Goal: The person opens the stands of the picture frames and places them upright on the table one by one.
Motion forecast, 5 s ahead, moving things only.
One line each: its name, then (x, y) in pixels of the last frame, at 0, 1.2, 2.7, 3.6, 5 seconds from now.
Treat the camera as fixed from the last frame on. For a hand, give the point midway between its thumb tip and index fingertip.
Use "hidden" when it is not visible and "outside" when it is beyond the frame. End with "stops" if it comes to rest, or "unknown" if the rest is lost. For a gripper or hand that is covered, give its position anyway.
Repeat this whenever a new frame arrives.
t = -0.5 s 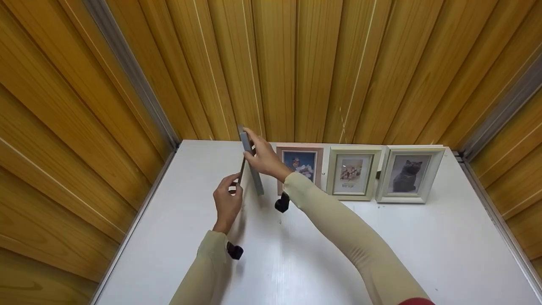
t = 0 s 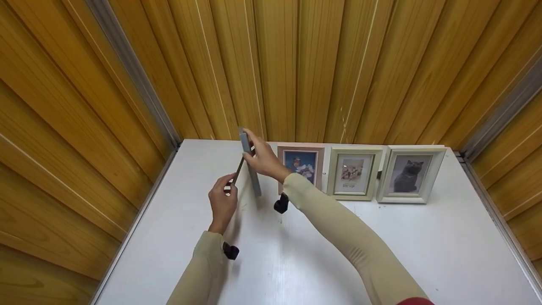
gray-green picture frame with potted plant print: (251, 163) (251, 162) (246, 164) (237, 165) (235, 171)
left hand: (238, 181) (251, 172) (255, 180) (237, 184) (227, 190)
right hand: (247, 143) (248, 139) (241, 147) (242, 153) (259, 161)

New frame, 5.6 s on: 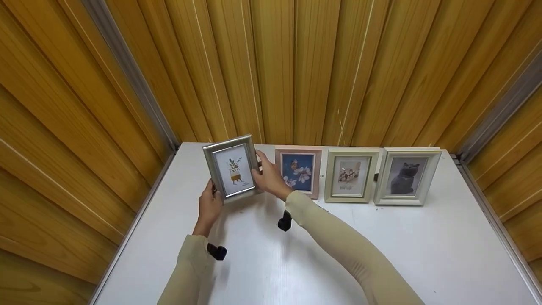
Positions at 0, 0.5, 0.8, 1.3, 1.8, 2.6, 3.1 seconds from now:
gray-green picture frame with potted plant print: (234, 169) (234, 168) (234, 168) (234, 169) (237, 167) (244, 170) (247, 171)
left hand: (221, 185) (222, 177) (217, 174) (217, 174) (221, 172) (230, 173) (233, 173)
right hand: (257, 163) (258, 164) (258, 167) (257, 168) (259, 170) (264, 176) (267, 177)

